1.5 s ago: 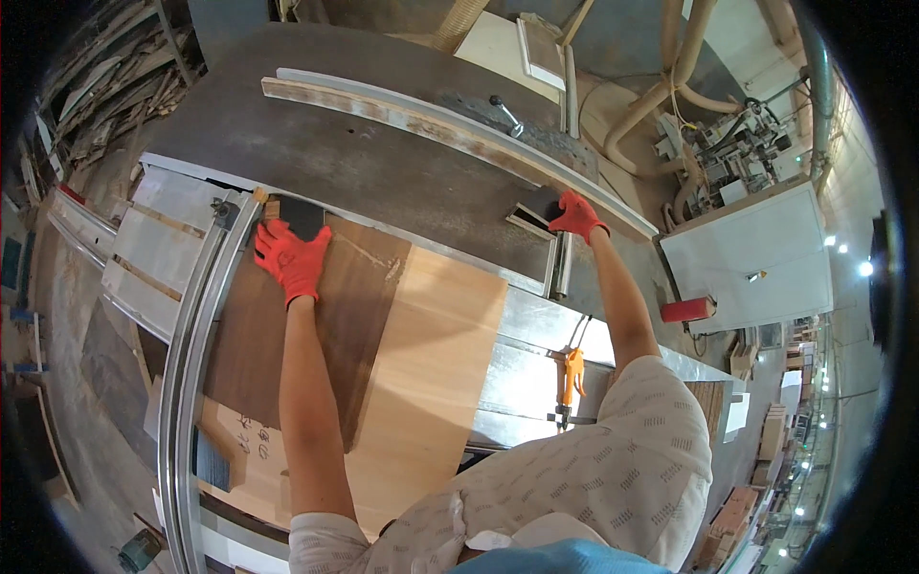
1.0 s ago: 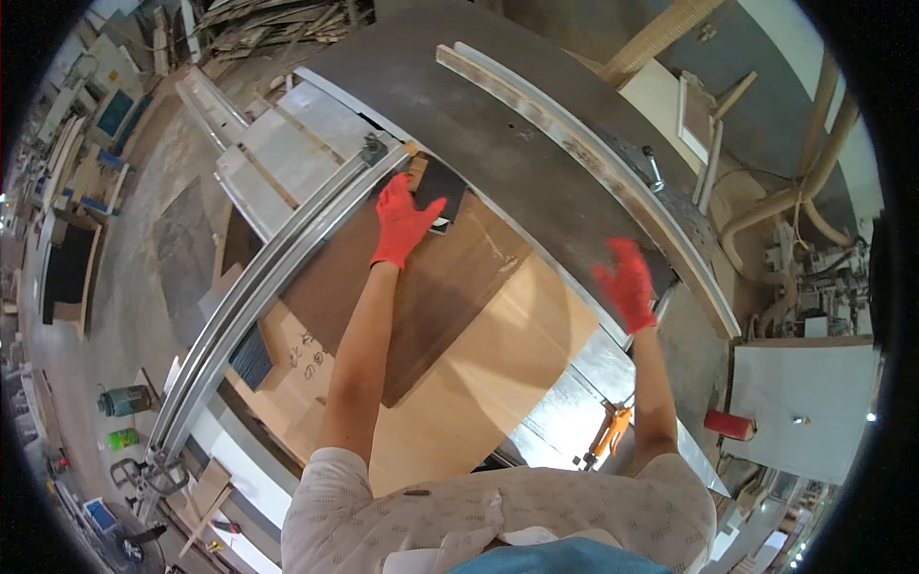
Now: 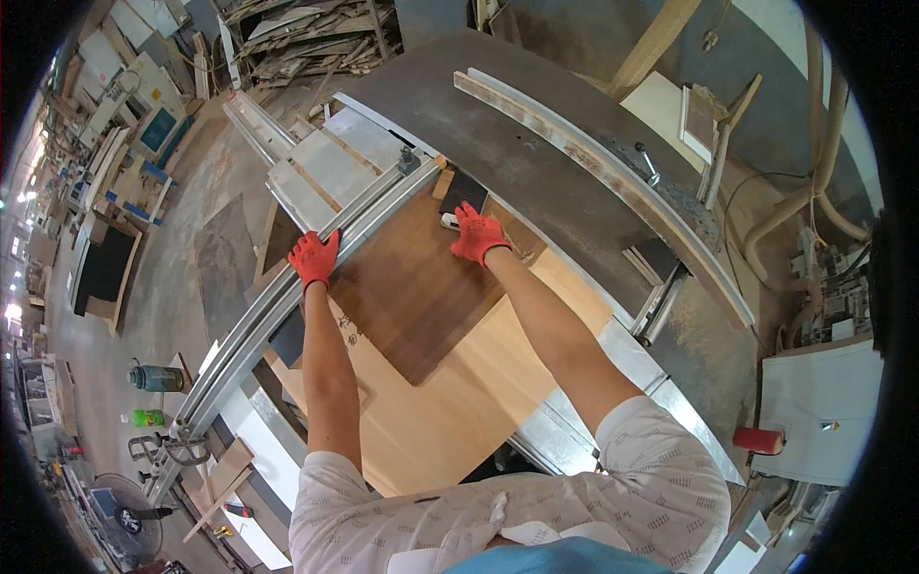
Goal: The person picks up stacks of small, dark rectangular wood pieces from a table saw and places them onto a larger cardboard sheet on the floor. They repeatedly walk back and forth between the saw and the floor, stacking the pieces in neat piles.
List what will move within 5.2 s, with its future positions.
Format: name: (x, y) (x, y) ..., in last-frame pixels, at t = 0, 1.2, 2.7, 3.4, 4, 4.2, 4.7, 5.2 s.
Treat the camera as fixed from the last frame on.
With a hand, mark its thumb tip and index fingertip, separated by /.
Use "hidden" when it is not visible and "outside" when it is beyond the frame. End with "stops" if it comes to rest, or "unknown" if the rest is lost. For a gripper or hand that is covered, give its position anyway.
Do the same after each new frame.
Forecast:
sliding saw carriage with fence and wooden jig: (402, 309) (414, 325) (405, 339) stops
small dark angled wood piece: (464, 194) (488, 214) (286, 351) stops
dark rectangular wood piece: hidden hidden hidden hidden (662, 519) (631, 492) (535, 300) (490, 203)
left hand: (336, 233)/(316, 238) (518, 239)/(482, 212) (315, 343)/(278, 337) (458, 410)/(458, 384) (546, 484)/(559, 448) (573, 526)/(596, 475) (478, 328)/(468, 300) (500, 242)/(447, 212)
right hand: (455, 247)/(460, 208) (536, 443)/(541, 424) (616, 464)/(625, 452) (663, 486)/(677, 494) (671, 500)/(689, 507) (648, 471)/(666, 468) (560, 302)/(554, 301) (509, 197)/(517, 200)

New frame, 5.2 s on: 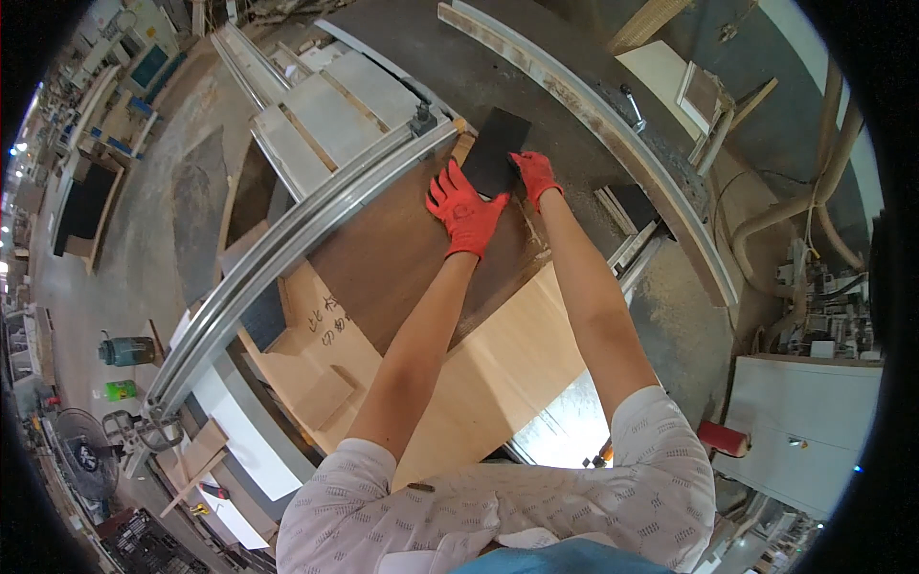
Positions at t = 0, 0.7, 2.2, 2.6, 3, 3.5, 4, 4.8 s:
sliding saw carriage with fence and wooden jig: (395, 294) (395, 294) (389, 280) (390, 276) (388, 274) (398, 272) (405, 265) (412, 274)
dark rectangular wood piece: (492, 155) (499, 146) (486, 137) (483, 136) (481, 146) (483, 146) (480, 150) (474, 155)
small dark wood offcut: hidden hidden hidden hidden (498, 124) (498, 124) (528, 115) (681, 258)
left hand: (503, 193)/(451, 158) (511, 179)/(464, 138) (497, 170)/(459, 142) (496, 168)/(456, 140) (495, 166)/(456, 137) (498, 164)/(460, 137) (498, 168)/(459, 139) (410, 152)/(386, 139)
right hand: (511, 152)/(517, 156) (510, 157)/(518, 164) (333, 185)/(339, 165) (333, 183)/(339, 163) (335, 180)/(339, 160) (515, 111)/(493, 99) (549, 141)/(549, 107) (665, 271)/(683, 257)

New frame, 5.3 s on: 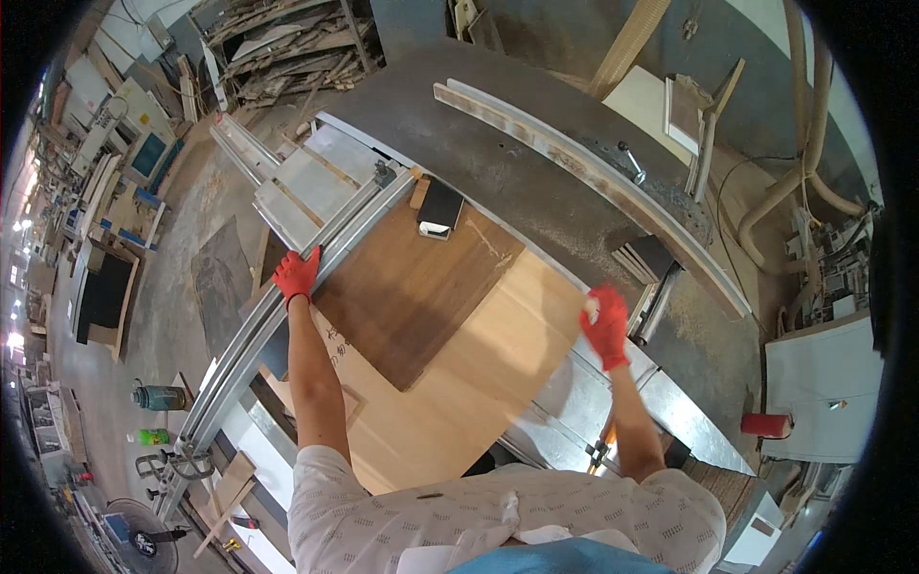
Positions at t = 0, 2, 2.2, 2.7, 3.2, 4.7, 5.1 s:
dark rectangular wood piece: (441, 205) (326, 358) (285, 359) (273, 345) hidden (281, 366) (281, 366)
dark rectangular wood piece: hidden hidden hidden (670, 496) (662, 493) (481, 193) (458, 200)
left hand: (316, 251)/(293, 260) (353, 381)/(327, 366) (293, 383)/(279, 358) (300, 352)/(283, 341) (289, 338)/(250, 334) (478, 254)/(429, 230) (476, 233)/(430, 216)
right hand: (586, 312)/(592, 295) (603, 428)/(607, 421) (608, 411)/(612, 403) (644, 456)/(653, 452) (645, 485)/(670, 481) (488, 195)/(492, 198) (479, 206)/(491, 207)

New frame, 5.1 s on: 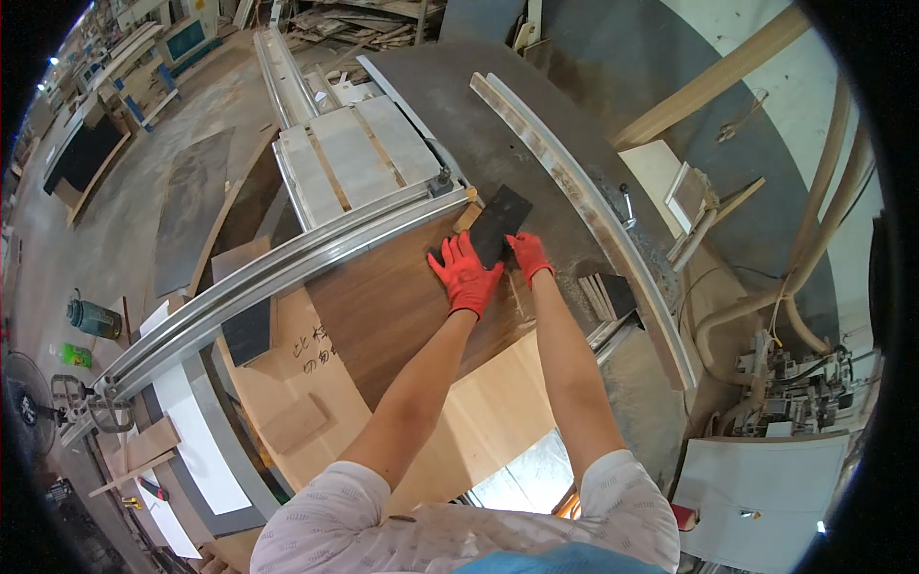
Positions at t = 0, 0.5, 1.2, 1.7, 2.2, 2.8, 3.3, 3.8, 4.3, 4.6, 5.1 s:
sliding saw carriage with fence and wooden jig: (388, 337) (388, 337) (380, 333) (379, 327) (377, 324) (375, 322) stops
dark rectangular wood piece: (497, 225) (501, 221) (501, 218) (493, 209) (489, 204) (484, 206) (477, 211) (478, 208) (483, 208) (473, 208) (473, 210)
small dark wood offcut: hidden hidden hidden hidden hidden (500, 185) (500, 185) (499, 200) (546, 215) (633, 299) (642, 322)
left hand: (502, 264)/(465, 230) (496, 254)/(462, 216) (499, 254)/(471, 218) (493, 247)/(465, 213) (490, 241)/(463, 209) (489, 237)/(461, 205) (484, 235)/(455, 204) (491, 235)/(461, 205) (493, 236)/(464, 199) (478, 231)/(451, 201) (473, 232)/(451, 201)
right hand: (504, 236)/(512, 240) (497, 238)/(504, 244) (334, 249)/(340, 214) (337, 241)/(336, 212) (336, 237)/(336, 207) (335, 236)/(334, 207) (337, 232)/(333, 199) (521, 199)/(493, 180) (555, 235)/(564, 201) (624, 321)/(650, 307) (630, 339)/(651, 321)

